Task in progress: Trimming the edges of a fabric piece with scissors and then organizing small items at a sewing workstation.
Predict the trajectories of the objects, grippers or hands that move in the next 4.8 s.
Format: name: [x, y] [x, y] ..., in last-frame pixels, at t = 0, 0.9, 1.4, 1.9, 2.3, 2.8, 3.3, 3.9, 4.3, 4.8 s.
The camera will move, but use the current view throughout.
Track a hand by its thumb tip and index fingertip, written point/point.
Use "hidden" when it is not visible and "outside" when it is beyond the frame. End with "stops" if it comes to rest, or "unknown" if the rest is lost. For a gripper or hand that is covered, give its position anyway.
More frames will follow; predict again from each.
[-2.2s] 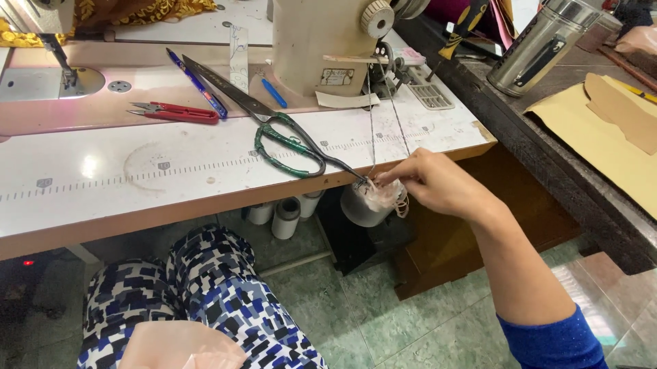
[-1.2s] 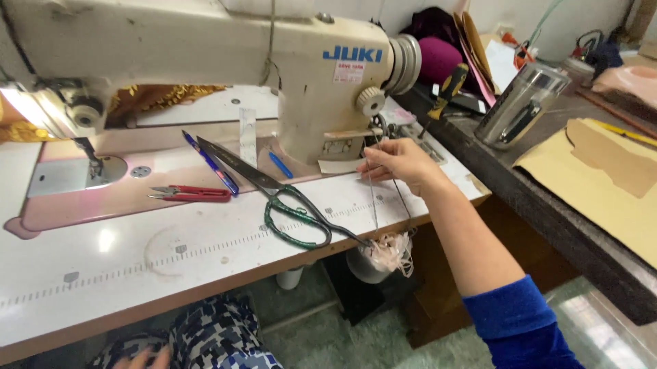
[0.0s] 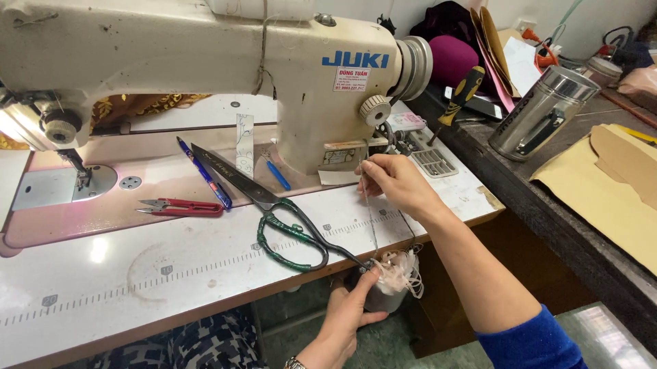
translucent plastic cup with string handle: [386, 288] [395, 293] [392, 302] [381, 306] [372, 317] [365, 352] outside outside outside outside
bunch of pale pink and white fabric scraps: [396, 273] [402, 273] [398, 279] [389, 285] [381, 317] [364, 363] outside outside outside outside
left hand: [377, 265]/[373, 285] [388, 270]/[344, 297] [377, 266]/[347, 286] [371, 275]/[329, 294] [360, 318]/[343, 299] [339, 364]/[338, 321] outside outside outside outside
right hand: [365, 163]/[358, 180] [352, 155]/[354, 173] [337, 158]/[337, 171] [317, 155]/[315, 164] [405, 183]/[392, 176] [435, 249]/[410, 222] [342, 362]/[294, 356] outside outside outside

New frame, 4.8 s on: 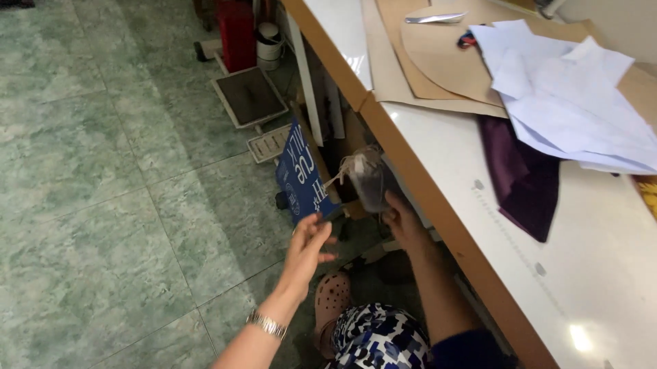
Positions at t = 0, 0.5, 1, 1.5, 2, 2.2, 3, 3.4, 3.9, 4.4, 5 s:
translucent plastic cup with string handle: [371, 184] [364, 165] [363, 158] [365, 176] [397, 197] [412, 223] [401, 218] [408, 226] [409, 243] [419, 325] outside
blue cardboard milk box: [316, 174] [321, 178] [322, 172] [322, 178] [326, 184] [331, 185] [327, 192] stops
left hand: [328, 228]/[320, 217] [336, 193]/[331, 175] [329, 180]/[323, 157] [316, 178]/[308, 142] [323, 179]/[312, 153] [333, 192]/[323, 156] [376, 204]/[370, 195] [330, 144]/[319, 142] [336, 174]/[344, 161] [390, 248]/[390, 227] outside
right hand: [386, 196]/[387, 200] [357, 165]/[380, 150] [353, 173]/[373, 152] [354, 178]/[385, 154] [356, 201]/[375, 189] [386, 222]/[395, 205] [432, 245]/[435, 234] [439, 245]/[445, 240] [444, 252]/[437, 242] [486, 334]/[447, 318] outside

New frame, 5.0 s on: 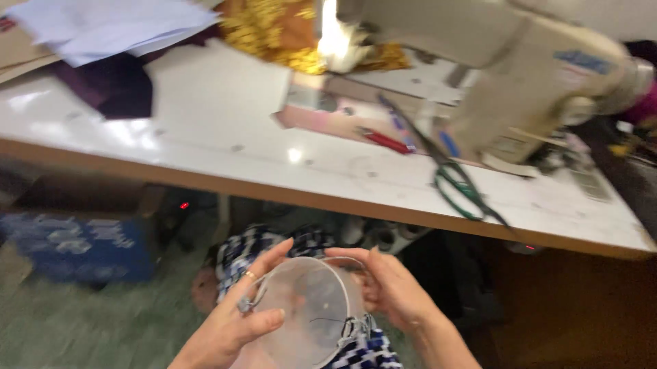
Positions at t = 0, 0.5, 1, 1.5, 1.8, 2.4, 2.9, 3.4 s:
translucent plastic cup with string handle: [303, 316] [444, 316] [580, 280] [579, 273] [566, 270] [571, 269] [584, 279] [584, 279]
left hand: [278, 310]/[288, 246] [453, 293]/[430, 278] [461, 309]/[443, 287] [436, 313]/[427, 292] [431, 314]/[421, 293] [409, 310]/[405, 289] [369, 303]/[369, 282] [279, 297]/[277, 269]
right hand: [366, 255]/[328, 257] [655, 234]/[619, 228] outside outside [528, 134]/[534, 120] [574, 160]/[574, 162] [625, 220]/[631, 203] [520, 268]/[517, 261]

